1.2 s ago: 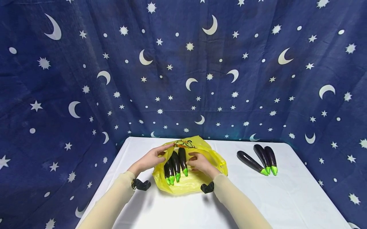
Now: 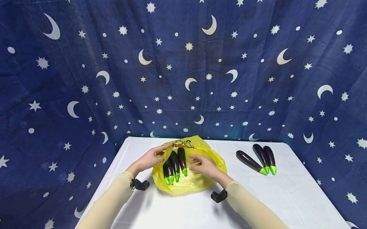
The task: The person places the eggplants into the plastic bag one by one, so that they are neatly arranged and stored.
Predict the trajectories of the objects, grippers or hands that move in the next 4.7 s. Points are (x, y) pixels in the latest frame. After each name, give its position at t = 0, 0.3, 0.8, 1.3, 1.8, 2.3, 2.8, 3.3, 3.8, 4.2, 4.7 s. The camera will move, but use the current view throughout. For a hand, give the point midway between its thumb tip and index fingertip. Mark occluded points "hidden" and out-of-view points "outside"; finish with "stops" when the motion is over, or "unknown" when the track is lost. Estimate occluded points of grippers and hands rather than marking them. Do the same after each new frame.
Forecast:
right hand: (190, 163) (193, 164) (200, 165) (212, 163) (224, 160) (235, 159) (242, 160) (246, 160) (248, 157) stops

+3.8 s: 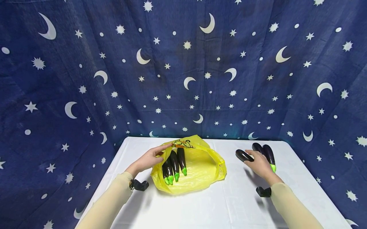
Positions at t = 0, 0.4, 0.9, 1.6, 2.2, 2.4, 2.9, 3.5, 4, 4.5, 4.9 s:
dark purple eggplant with green stem: (248, 160) (248, 160) (249, 160) (247, 161) (247, 162) (247, 162) (246, 162) (246, 162) (246, 163) (241, 158) (237, 155)
right hand: (247, 157) (247, 157) (249, 157) (250, 159) (249, 159) (249, 159) (249, 160) (248, 160) (248, 159) (243, 155) (241, 152)

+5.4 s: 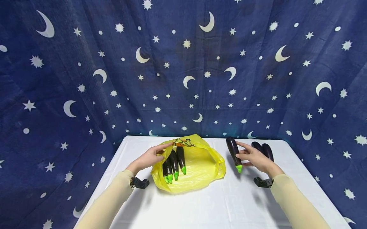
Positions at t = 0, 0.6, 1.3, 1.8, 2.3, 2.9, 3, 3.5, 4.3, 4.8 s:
dark purple eggplant with green stem: (234, 153) (230, 153) (223, 155) (217, 158) (207, 163) (196, 165) (195, 164) (191, 162) (189, 160) (188, 160)
right hand: (238, 149) (234, 150) (228, 152) (222, 155) (211, 160) (200, 161) (199, 161) (194, 159) (191, 156) (191, 154)

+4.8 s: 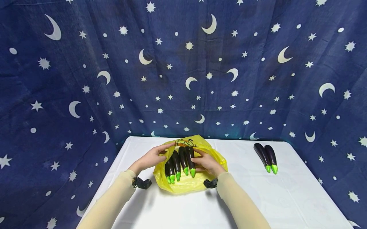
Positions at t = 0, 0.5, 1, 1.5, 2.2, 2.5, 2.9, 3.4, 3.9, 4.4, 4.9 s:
right hand: (193, 155) (193, 154) (193, 154) (193, 155) (192, 155) (191, 155) (191, 155) (193, 154) (194, 156) (198, 158) (204, 158)

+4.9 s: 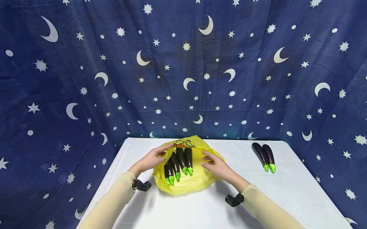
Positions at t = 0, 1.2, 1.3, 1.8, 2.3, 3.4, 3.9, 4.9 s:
dark purple eggplant with green stem: (269, 157) (269, 157) (269, 157) (269, 157) (269, 157) (269, 157) (268, 157) (276, 168)
right hand: (203, 159) (239, 147) (241, 148) (251, 151) (262, 152) (277, 157) (277, 159) (285, 169)

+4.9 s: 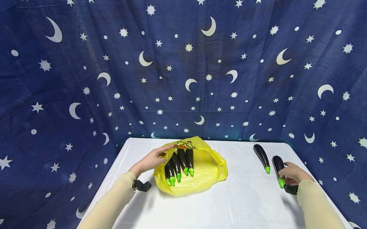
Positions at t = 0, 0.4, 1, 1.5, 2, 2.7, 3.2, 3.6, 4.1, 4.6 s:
dark purple eggplant with green stem: (279, 170) (278, 170) (276, 169) (276, 169) (277, 168) (268, 158) (255, 153) (247, 153) (236, 155) (225, 158)
right hand: (287, 171) (284, 168) (282, 167) (281, 167) (282, 166) (273, 155) (259, 152) (251, 151) (241, 153) (230, 155)

